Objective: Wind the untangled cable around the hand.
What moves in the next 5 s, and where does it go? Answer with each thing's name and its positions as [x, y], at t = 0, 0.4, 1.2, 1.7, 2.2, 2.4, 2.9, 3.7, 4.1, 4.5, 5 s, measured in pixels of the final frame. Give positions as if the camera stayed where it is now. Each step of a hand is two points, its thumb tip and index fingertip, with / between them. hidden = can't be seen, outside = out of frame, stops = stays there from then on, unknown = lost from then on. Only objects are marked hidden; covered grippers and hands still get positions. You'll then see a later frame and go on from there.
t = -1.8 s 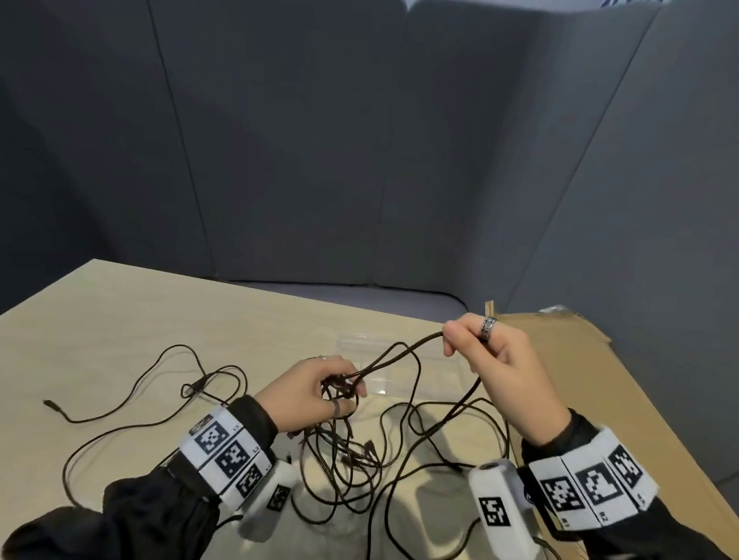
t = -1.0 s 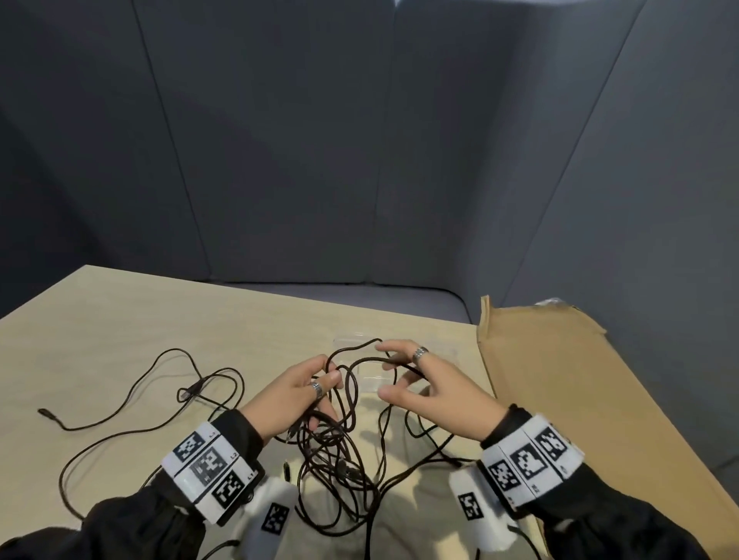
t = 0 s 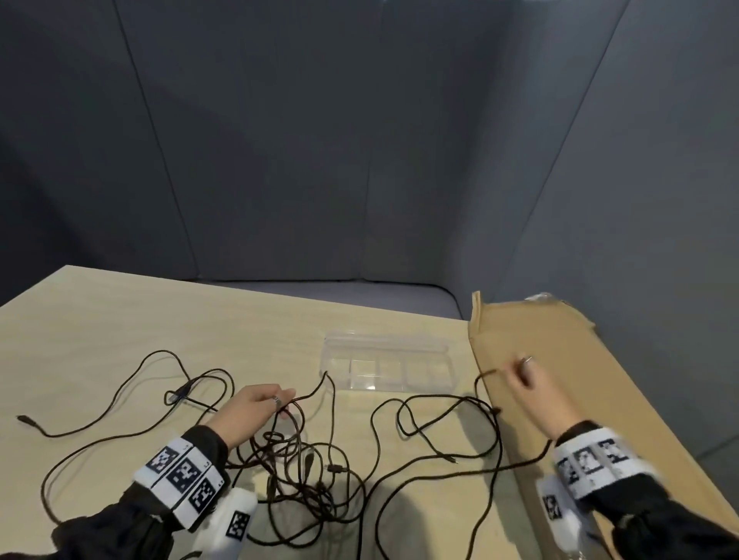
black cable: [300, 479] [307, 491] [321, 499] [347, 487] [391, 499] [391, 499] [391, 499] [314, 487] [347, 477] [379, 456] [394, 456]
black cable: [462, 445] [436, 453] [470, 466] [568, 422] [678, 302] [657, 248] [553, 329] [138, 266] [187, 397] [173, 402] [173, 402]
left hand: [293, 388]/[279, 415] [289, 400]/[269, 425] [304, 450]/[306, 419] [332, 456]/[344, 440] [446, 404]/[393, 348] [553, 441]/[519, 326] [430, 292]/[411, 298] [189, 226]/[175, 243] [186, 381]/[173, 334] [317, 395]/[310, 344] [365, 398]/[380, 400]
right hand: [500, 369]/[504, 381] [442, 483]/[449, 435] [491, 492]/[485, 491] [567, 349]/[552, 336] [655, 177]/[625, 178] [623, 123]/[599, 115] [673, 247]/[654, 235] [295, 451]/[302, 409] [362, 446]/[367, 437] [405, 433]/[397, 427] [485, 411]/[485, 418]

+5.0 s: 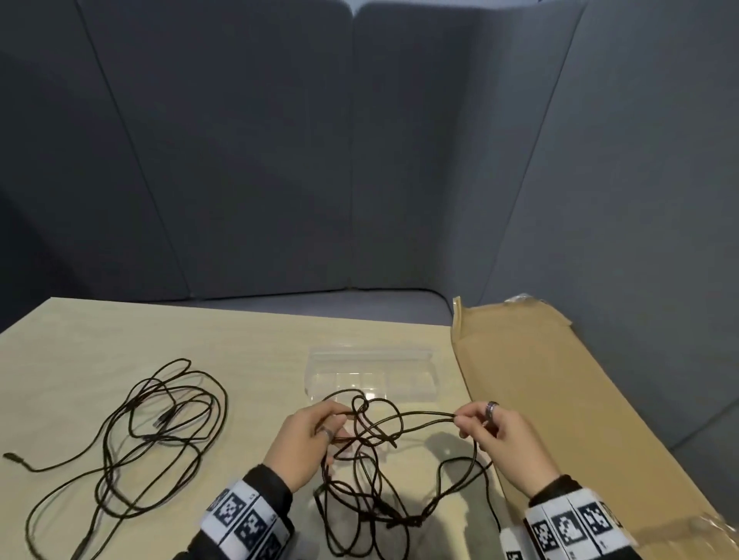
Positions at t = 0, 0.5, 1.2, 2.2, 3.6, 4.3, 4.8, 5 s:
black cable: [375, 468] [361, 439] [347, 435] [355, 411] [355, 433] [319, 465] hidden hidden
black cable: hidden [503, 390] [410, 367] [524, 414] [531, 339] [520, 354] [484, 357] [471, 358]
left hand: [340, 414]/[354, 415] [292, 413]/[306, 414] [327, 377]/[338, 380] [260, 360]/[262, 362] [236, 417]/[243, 418] [552, 482]/[524, 365] unknown
right hand: [455, 418]/[455, 426] [605, 382]/[598, 381] [449, 396]/[456, 356] [653, 382]/[647, 380] [719, 303]/[709, 302] [584, 277]/[577, 287] unknown

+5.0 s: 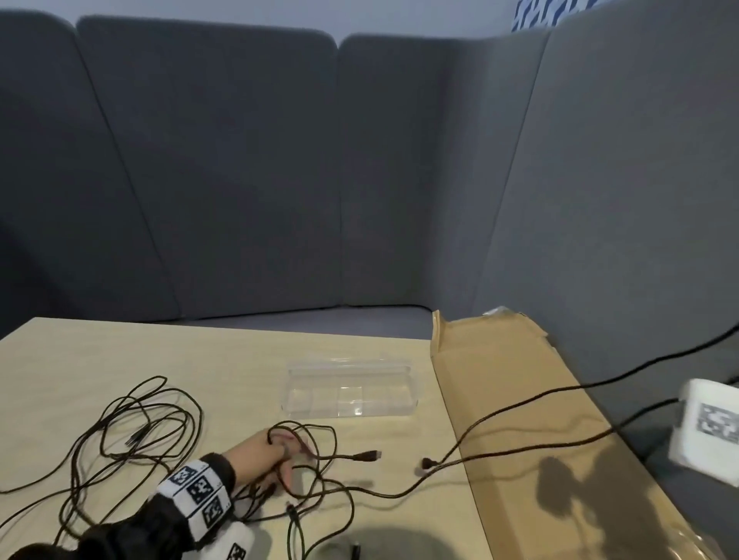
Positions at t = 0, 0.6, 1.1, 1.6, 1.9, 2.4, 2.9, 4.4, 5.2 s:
black cable: hidden hidden hidden [276, 477] [276, 477] [276, 477] [276, 477] [404, 428] [388, 426]
black cable: [411, 363] [378, 367] [325, 378] [257, 359] [284, 407] [230, 407] [144, 416] hidden hidden
black cable: hidden hidden hidden hidden hidden hidden hidden [329, 426] [349, 434]

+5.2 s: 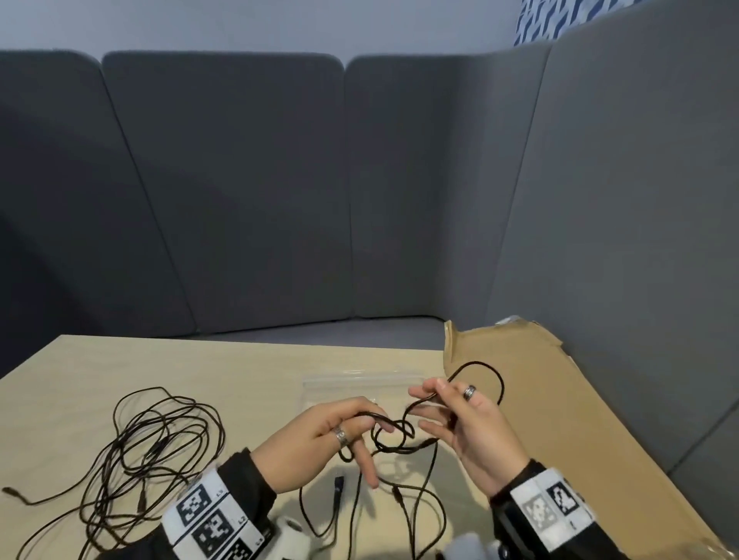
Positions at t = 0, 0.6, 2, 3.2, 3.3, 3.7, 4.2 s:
black cable: [402, 436] [435, 408] [401, 406] [398, 446] [397, 447] [394, 436] [361, 435]
black cable: [364, 445] [372, 385] [357, 435] [376, 456] [364, 464] [361, 453] [339, 451]
left hand: [373, 416]/[393, 428] [306, 377]/[310, 398] [327, 386]/[327, 402] [374, 438]/[371, 456] [367, 437]/[360, 469] [364, 416]/[364, 438] [350, 386]/[350, 403]
right hand: [436, 382]/[424, 385] [539, 333]/[521, 338] [520, 306]/[523, 319] [605, 298]/[589, 316] [639, 298]/[619, 314] [574, 333]/[565, 338] [369, 500]/[372, 468]

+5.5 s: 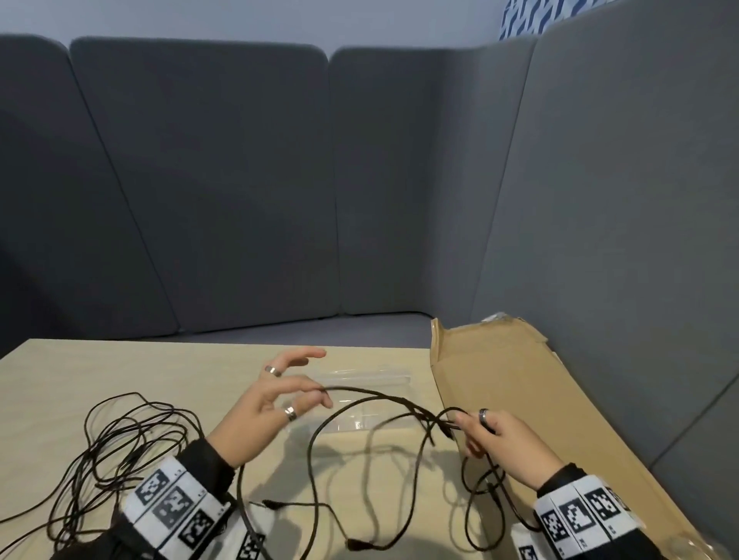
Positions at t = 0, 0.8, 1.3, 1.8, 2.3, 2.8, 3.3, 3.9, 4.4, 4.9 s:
black cable: [445, 433] [438, 452] [412, 472] [450, 478] [426, 494] [430, 486] [362, 428] [326, 405] [366, 432] [341, 445]
black cable: [346, 410] [367, 422] [394, 416] [269, 368] [324, 398] [162, 294] [163, 436] [177, 415] stops
left hand: [323, 403]/[329, 410] [326, 419]/[300, 433] [396, 394]/[380, 406] [267, 252]/[275, 282] [300, 308]/[290, 327] [76, 136]/[80, 167] [184, 366]/[173, 361] [302, 392]/[296, 406] [237, 415]/[215, 425] [325, 384]/[331, 400]
right hand: [454, 412]/[476, 450] [474, 423]/[465, 435] [433, 434]/[428, 431] [472, 473]/[464, 447] [420, 493]/[421, 444] [445, 463]/[452, 472] [360, 359]/[367, 376] [360, 348]/[350, 350] [523, 360]/[519, 368] [355, 389]/[353, 418]

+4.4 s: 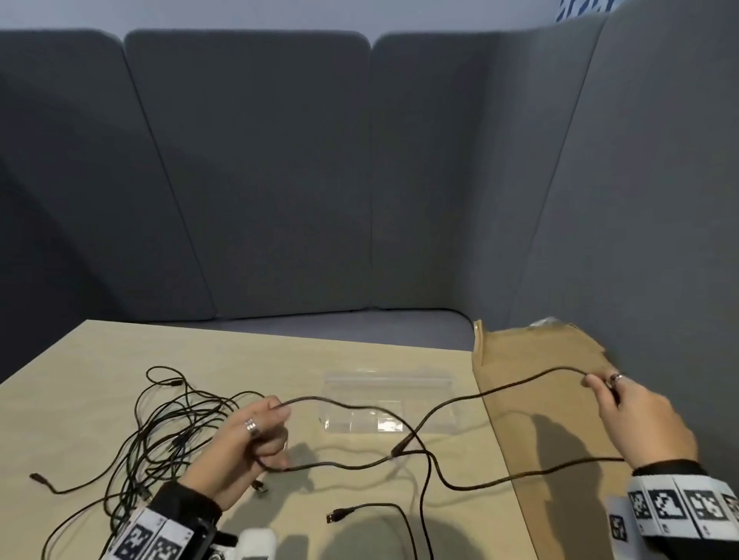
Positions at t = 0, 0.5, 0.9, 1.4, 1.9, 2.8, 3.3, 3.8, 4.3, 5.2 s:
black cable: [421, 445] [404, 462] [482, 389] [431, 450] [489, 416] [444, 394] [439, 388] [438, 400] [407, 422] [412, 413]
left hand: [294, 420]/[268, 426] [386, 395]/[393, 412] [373, 501]/[330, 516] [405, 442]/[396, 463] [330, 472]/[316, 496] [407, 424]/[400, 377] [428, 383]/[448, 364] [412, 406]/[424, 446] [391, 387]/[400, 368] [439, 420]/[457, 429]
right hand: [594, 377]/[587, 384] [420, 404]/[415, 432] [636, 297]/[605, 329] [410, 455]/[401, 415] [625, 366]/[612, 356] [477, 405]/[469, 427] [441, 409]/[435, 428] [456, 383]/[457, 393] [431, 430]/[426, 448] [425, 420]/[422, 421]

